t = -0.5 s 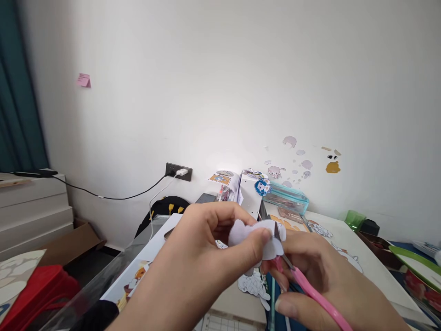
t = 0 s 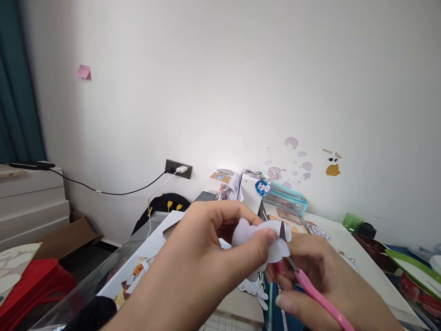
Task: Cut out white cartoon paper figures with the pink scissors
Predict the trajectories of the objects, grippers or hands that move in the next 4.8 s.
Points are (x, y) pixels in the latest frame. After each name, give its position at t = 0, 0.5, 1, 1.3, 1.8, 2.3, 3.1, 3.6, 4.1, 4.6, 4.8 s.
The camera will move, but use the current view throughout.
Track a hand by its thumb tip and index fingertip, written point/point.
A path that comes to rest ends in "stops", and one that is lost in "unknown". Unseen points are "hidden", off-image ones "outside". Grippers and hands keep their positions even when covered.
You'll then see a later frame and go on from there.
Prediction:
pink scissors: (298, 272) (297, 270) (296, 267) (296, 267) (293, 264) (293, 264) (303, 276) (304, 277) (314, 297) stops
white scalloped paper figure: (263, 244) (264, 246) (264, 245) (264, 246) (263, 244) (275, 250) (282, 265) (283, 263) (288, 262) (292, 263) (293, 263)
left hand: (277, 229)/(273, 254) (279, 222)/(270, 254) (278, 220)/(270, 254) (276, 222)/(268, 252) (275, 221)/(267, 250) (271, 227)/(267, 249) stops
right hand: (274, 309)/(283, 291) (278, 296)/(295, 288) (277, 292)/(300, 288) (278, 288)/(296, 289) (276, 273)/(295, 284) (271, 279)/(287, 290) (273, 294)/(281, 286) (264, 277)/(288, 287) (256, 281)/(284, 283) (260, 277)/(286, 286) (263, 279)/(288, 289)

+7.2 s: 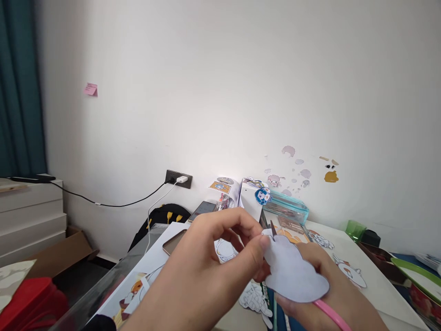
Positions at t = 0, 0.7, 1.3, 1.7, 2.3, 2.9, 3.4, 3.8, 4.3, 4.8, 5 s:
pink scissors: (320, 304) (317, 307) (317, 307) (317, 307) (310, 297) (314, 270) (260, 258) (252, 266) (230, 241) (247, 280) (244, 292)
white scalloped paper figure: (291, 271) (289, 273) (287, 273) (285, 278) (281, 266) (263, 221) (260, 200) (235, 206) (196, 187) (236, 205) (254, 200)
left hand: (265, 239)/(268, 263) (263, 240)/(267, 263) (261, 241)/(266, 263) (260, 244)/(261, 265) (262, 238)/(263, 252) (252, 203)/(252, 216) (247, 195)/(248, 201) (228, 206)/(230, 213) (198, 188)/(198, 185) (232, 194)/(234, 200) (238, 191)/(243, 199)
right hand: (271, 297)/(261, 274) (261, 292)/(259, 273) (264, 289)/(260, 291) (275, 299)/(271, 310) (278, 290)/(287, 293) (299, 306)/(277, 266) (256, 249)/(252, 239) (257, 263)/(237, 244) (263, 236)/(248, 239) (266, 315)/(231, 284) outside/(235, 295)

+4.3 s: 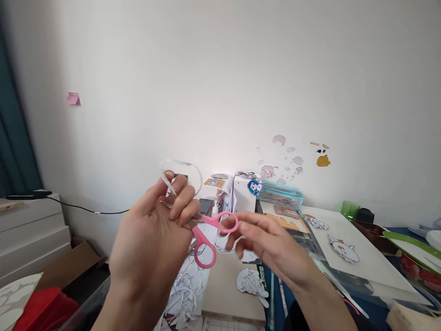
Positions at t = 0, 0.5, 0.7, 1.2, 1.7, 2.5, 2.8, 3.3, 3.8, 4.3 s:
pink scissors: (205, 231) (219, 263) (223, 275) (292, 261) (318, 262) (298, 276) (297, 284) (294, 289) (287, 292) (288, 291)
white scalloped paper figure: (169, 183) (208, 195) (225, 189) (250, 221) (265, 241) (266, 252) (266, 256) (261, 260) (258, 262) (258, 262)
left hand: (173, 184)/(169, 180) (205, 186)/(204, 191) (209, 182)/(213, 189) (241, 207)/(237, 220) (251, 213)/(252, 227) (253, 217)/(248, 238) (249, 220)/(246, 243) (245, 225)/(243, 246) (241, 228)/(240, 253) (241, 226)/(239, 249)
right hand: (239, 222)/(225, 227) (234, 292)/(211, 269) outside/(215, 279) (285, 315)/(285, 282) (304, 295)/(295, 293) (266, 287)/(270, 280) (257, 291)/(254, 261) (247, 275)/(261, 283) (229, 281)/(264, 283) (247, 273)/(261, 286)

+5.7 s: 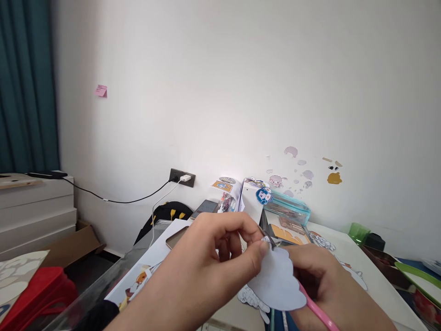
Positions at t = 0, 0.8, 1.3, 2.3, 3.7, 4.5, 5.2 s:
pink scissors: (304, 294) (294, 276) (291, 271) (289, 273) (290, 273) (292, 278) (291, 277)
white scalloped paper figure: (278, 279) (276, 250) (271, 255) (263, 262) (262, 266) (260, 274) (261, 274)
left hand: (263, 244)/(258, 262) (274, 224)/(275, 240) (272, 228)/(272, 246) (266, 230)/(266, 246) (262, 234)/(263, 248) (261, 239)/(259, 259) (262, 239)/(259, 254)
right hand: (286, 306)/(282, 303) (279, 282)/(273, 273) (279, 282)/(286, 287) (271, 284)/(290, 294) (277, 287)/(295, 300) (283, 290)/(294, 310) (280, 285)/(284, 309)

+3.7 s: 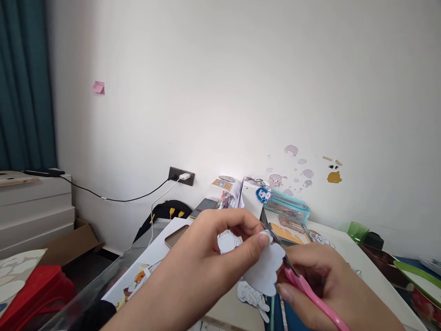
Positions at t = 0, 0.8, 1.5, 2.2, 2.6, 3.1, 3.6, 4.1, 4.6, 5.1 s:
pink scissors: (292, 272) (295, 277) (293, 276) (292, 275) (296, 279) (296, 283) (296, 283) (296, 282) (293, 278) (301, 286)
white scalloped paper figure: (265, 265) (263, 273) (263, 274) (263, 273) (266, 275) (267, 279) (267, 283) (267, 283) (266, 267) (273, 282)
left hand: (265, 233)/(265, 247) (264, 238)/(262, 258) (265, 237)/(261, 253) (264, 236)/(262, 253) (263, 232)/(265, 253) (263, 236)/(262, 258) (262, 238)/(260, 256) (266, 237)/(262, 264) (259, 236)/(261, 249) (268, 239)/(266, 256)
right hand: (279, 286)/(298, 299) (285, 289)/(297, 310) (282, 284)/(287, 309) (281, 286)/(284, 311) (287, 304)/(281, 309) (280, 305)/(282, 302) (280, 302)/(278, 304) (278, 290)/(288, 303) (278, 288)/(289, 302) (274, 300)/(283, 310)

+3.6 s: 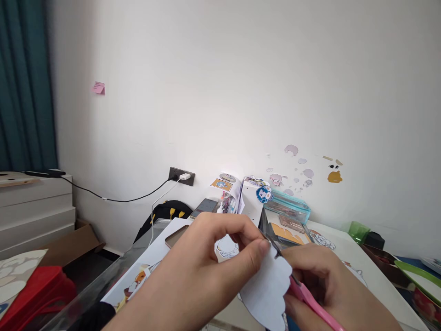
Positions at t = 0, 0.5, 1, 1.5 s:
white scalloped paper figure: (267, 287) (267, 287) (267, 270) (273, 285)
right hand: (281, 304)/(278, 307) (278, 293)/(289, 306) (278, 291)/(289, 304) (274, 303)/(283, 313)

